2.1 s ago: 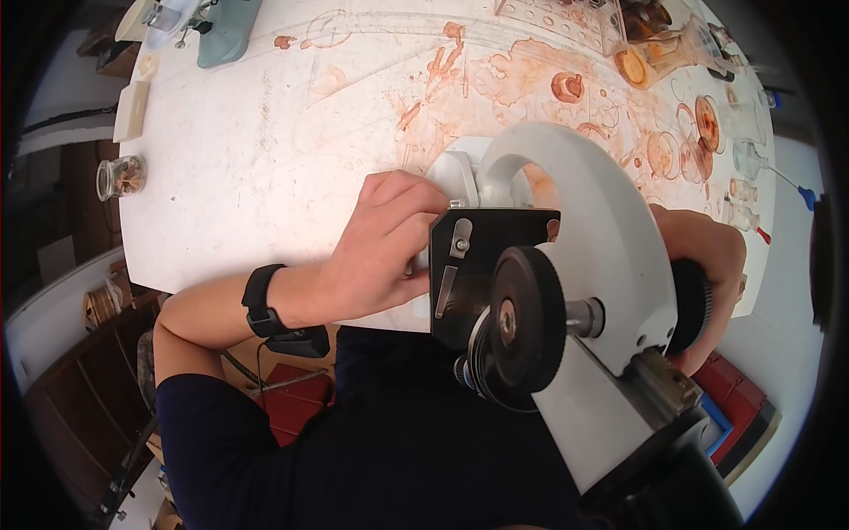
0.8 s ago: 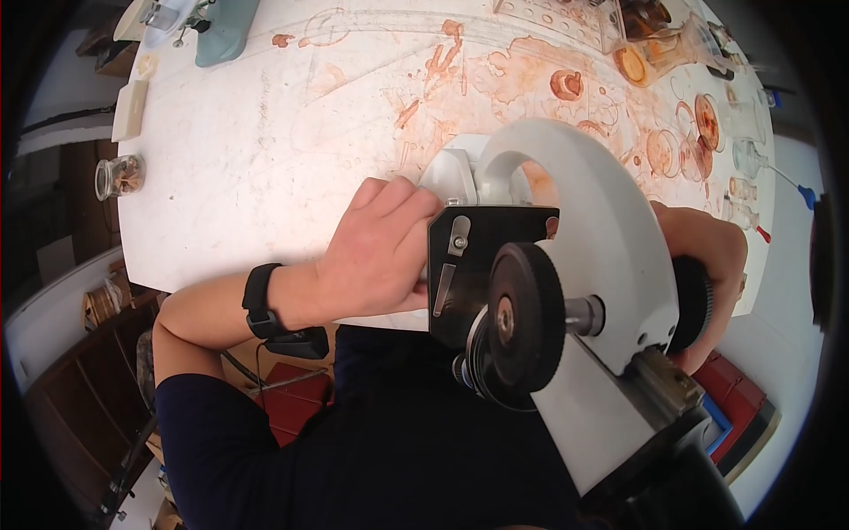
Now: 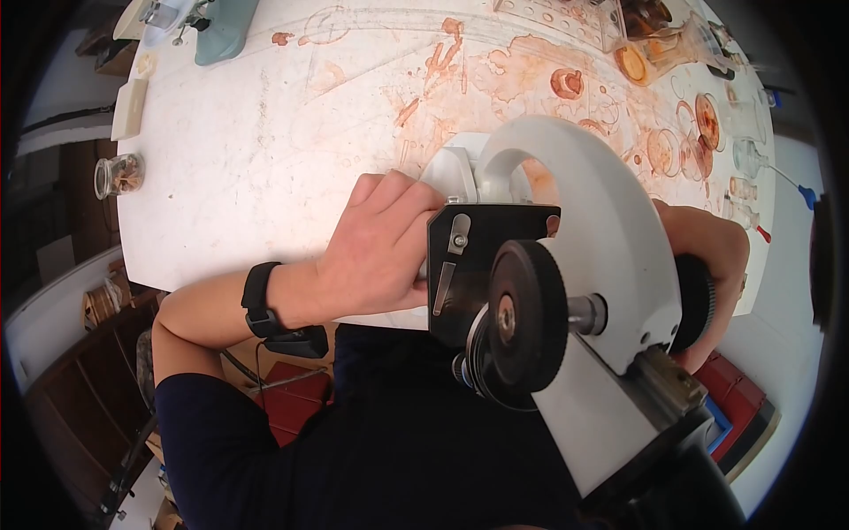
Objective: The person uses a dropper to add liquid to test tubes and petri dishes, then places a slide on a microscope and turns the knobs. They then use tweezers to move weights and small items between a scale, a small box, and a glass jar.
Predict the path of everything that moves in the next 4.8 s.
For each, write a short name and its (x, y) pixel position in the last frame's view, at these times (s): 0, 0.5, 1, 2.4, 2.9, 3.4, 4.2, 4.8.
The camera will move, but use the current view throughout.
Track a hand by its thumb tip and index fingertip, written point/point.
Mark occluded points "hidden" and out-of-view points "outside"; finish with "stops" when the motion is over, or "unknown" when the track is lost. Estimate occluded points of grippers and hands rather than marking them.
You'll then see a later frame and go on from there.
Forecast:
left hand: (448, 273)/(439, 221) (446, 260)/(442, 214) (453, 271)/(439, 221) (457, 290)/(444, 232) (458, 289)/(445, 234) (467, 290)/(449, 235) stops

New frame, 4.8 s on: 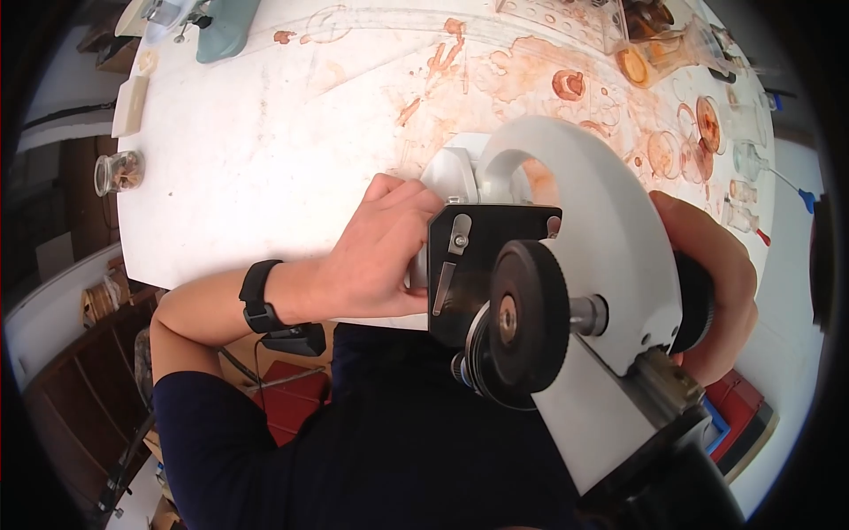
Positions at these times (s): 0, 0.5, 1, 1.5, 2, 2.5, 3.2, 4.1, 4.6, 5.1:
right hand: (563, 298)/(658, 208) (575, 364)/(645, 211) (577, 396)/(652, 213) (575, 395)/(650, 213) (570, 402)/(647, 211) (567, 397)/(651, 213) (569, 401)/(648, 213) (575, 370)/(622, 222) (585, 302)/(646, 217) (591, 291)/(647, 217)

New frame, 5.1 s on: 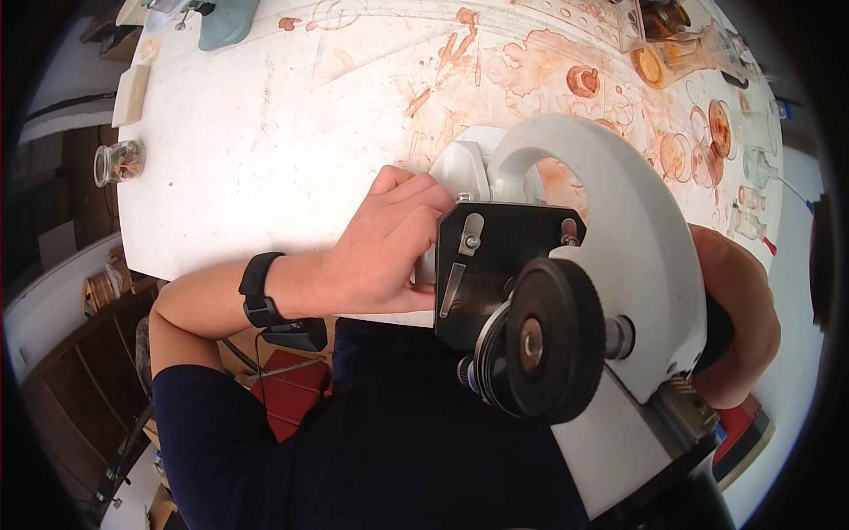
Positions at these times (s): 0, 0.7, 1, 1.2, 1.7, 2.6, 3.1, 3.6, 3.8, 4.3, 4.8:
black microscope focus knob: (719, 330) (730, 306) hidden hidden hidden hidden (728, 304) (709, 332) (716, 333) (722, 330) (724, 330)
left hand: (460, 291)/(433, 243) (454, 276)/(438, 239) (453, 273)/(439, 244) (449, 268)/(440, 247) (463, 277)/(444, 238) (460, 276)/(444, 238) (463, 287)/(456, 235) (465, 290)/(433, 242) (457, 282)/(437, 237) unknown
right hand: (608, 302)/(672, 234) (598, 345)/(678, 240) (603, 273)/(682, 197) (594, 261)/(648, 183) (569, 247)/(612, 170) (564, 261)/(621, 177) (595, 301)/(702, 207) (595, 359)/(625, 241) (600, 366)/(620, 237) (600, 364)/(624, 230) (596, 375)/(614, 238)

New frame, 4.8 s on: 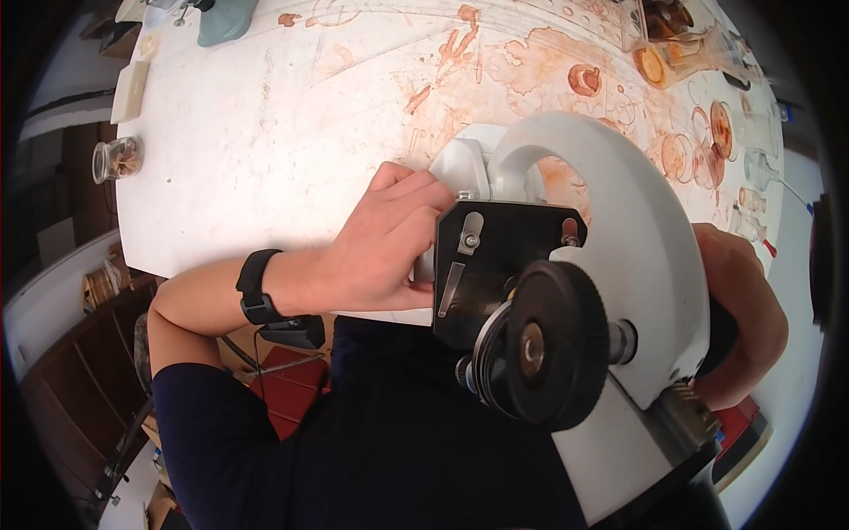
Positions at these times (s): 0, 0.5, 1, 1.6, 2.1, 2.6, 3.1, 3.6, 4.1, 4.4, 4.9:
right hand: (594, 377)/(614, 240) (603, 369)/(610, 245) (640, 324)/(734, 188) (749, 352)/(780, 358) (683, 228)/(694, 156) (740, 421)/(777, 391) (626, 333)/(683, 228) (635, 342)/(673, 248) (644, 330)/(678, 246) (643, 345)/(705, 233) (646, 346)/(664, 247)

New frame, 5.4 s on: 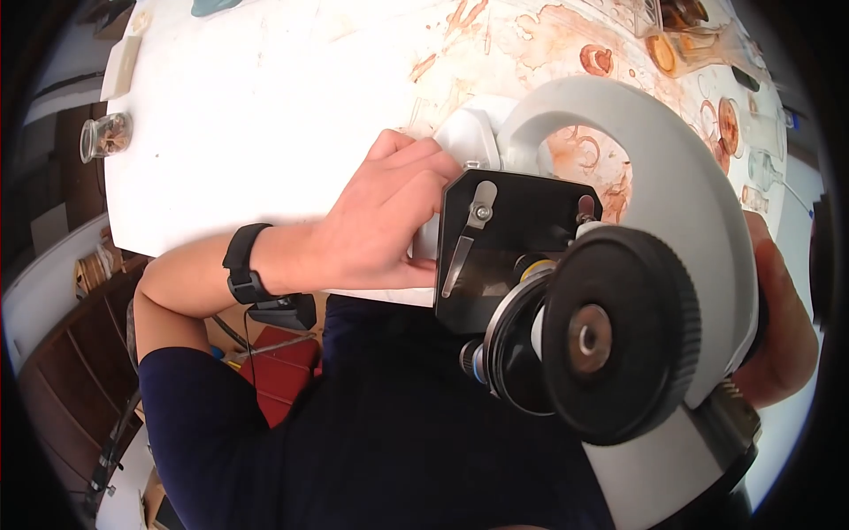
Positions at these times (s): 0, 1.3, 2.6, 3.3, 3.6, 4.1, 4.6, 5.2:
right hand: (776, 252)/(718, 180) (765, 271)/(725, 214) (746, 238)/(696, 221) (760, 231)/(700, 203) (762, 231)/(700, 223) (748, 220)/(679, 212) unknown

